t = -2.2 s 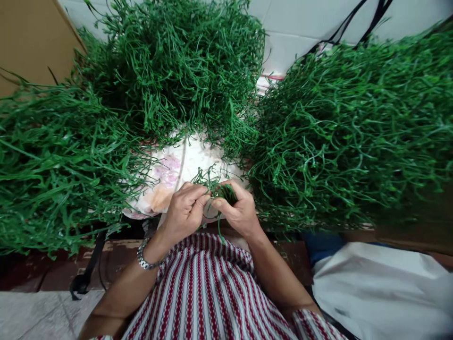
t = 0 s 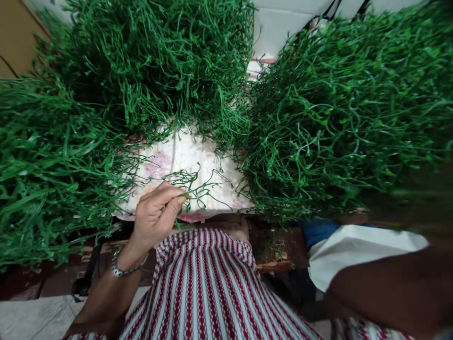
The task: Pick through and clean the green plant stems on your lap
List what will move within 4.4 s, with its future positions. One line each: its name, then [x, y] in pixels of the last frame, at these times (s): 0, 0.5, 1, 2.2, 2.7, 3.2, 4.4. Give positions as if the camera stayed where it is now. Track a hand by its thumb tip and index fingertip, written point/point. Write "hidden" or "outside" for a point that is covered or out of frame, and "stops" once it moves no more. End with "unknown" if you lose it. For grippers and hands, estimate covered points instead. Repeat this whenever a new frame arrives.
small bunch of green stems: [190, 195] [199, 192] [205, 196] [201, 198] [187, 190] [176, 196] [195, 200]
left hand: [183, 198]/[189, 198] [193, 198]/[199, 198] [196, 204]/[204, 201] [200, 203]/[207, 202] [178, 191]/[185, 184] [172, 197]/[179, 189] [161, 243]/[171, 235]

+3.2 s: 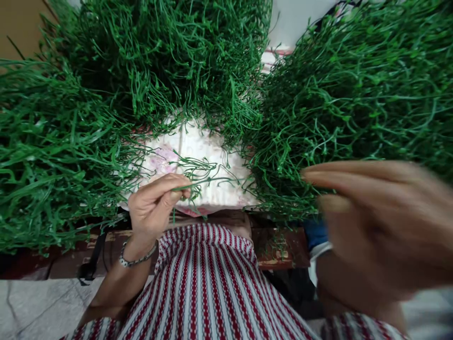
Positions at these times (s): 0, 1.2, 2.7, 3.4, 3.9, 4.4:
small bunch of green stems: [185, 190] [203, 195] [212, 206] [211, 218] [209, 247] [211, 251]
left hand: [181, 191]/[189, 183] [169, 238]/[179, 229] [201, 209]/[206, 212] [201, 218]/[201, 227] [186, 247]/[198, 254] [173, 236]/[178, 242]
right hand: [301, 202]/[288, 191] [221, 192]/[221, 175] [204, 213]/[206, 202] [207, 227]/[206, 215] [216, 254]/[214, 248] [262, 232]/[256, 234]

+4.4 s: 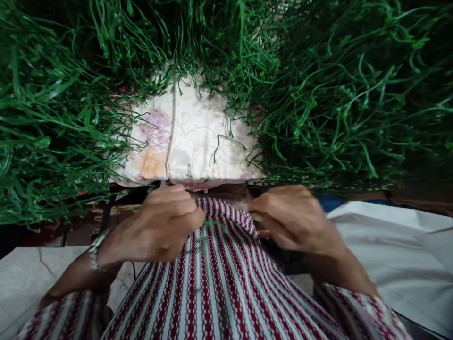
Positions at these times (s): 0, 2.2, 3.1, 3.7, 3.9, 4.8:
small bunch of green stems: [210, 230] [196, 199] [211, 187] [216, 186] [217, 193] [230, 259]
left hand: [167, 214]/[174, 220] [148, 185]/[172, 175] [197, 180]/[196, 187] [208, 186]/[206, 191] [206, 191]/[198, 203] [199, 253]/[194, 267]
right hand: [269, 208]/[262, 211] [210, 199]/[210, 202] [222, 190]/[211, 168] [212, 190]/[211, 184] [212, 198]/[208, 192] [248, 249]/[254, 260]

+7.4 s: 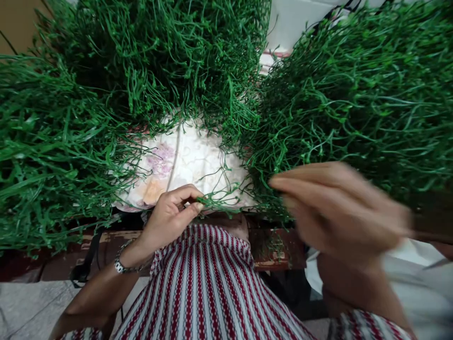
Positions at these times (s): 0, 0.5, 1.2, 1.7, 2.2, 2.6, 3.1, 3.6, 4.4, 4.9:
small bunch of green stems: [211, 202] [211, 213] [208, 256] [200, 268] [198, 236] [202, 239] [173, 283] [205, 198] [174, 247] [201, 195]
left hand: [202, 204]/[204, 205] [203, 209]/[204, 214] [201, 236]/[190, 249] [178, 235]/[176, 252] [193, 223]/[194, 232] [201, 224]/[193, 240] [189, 254]/[178, 270] [201, 193]/[198, 195] [187, 232]/[188, 237] [196, 189]/[194, 194]

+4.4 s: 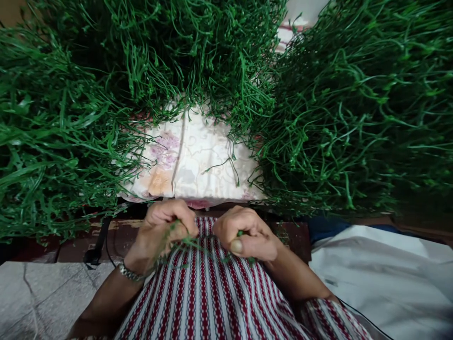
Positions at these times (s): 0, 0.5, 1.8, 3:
small bunch of green stems: [180, 242] [208, 187] [193, 191] [205, 189]
left hand: [195, 227]/[196, 232] [204, 181]/[201, 186] [195, 180]/[194, 185] [204, 175]/[202, 177]
right hand: [224, 248]/[233, 250] [202, 196]/[203, 191] [217, 194]/[219, 202] [200, 199]/[202, 203]

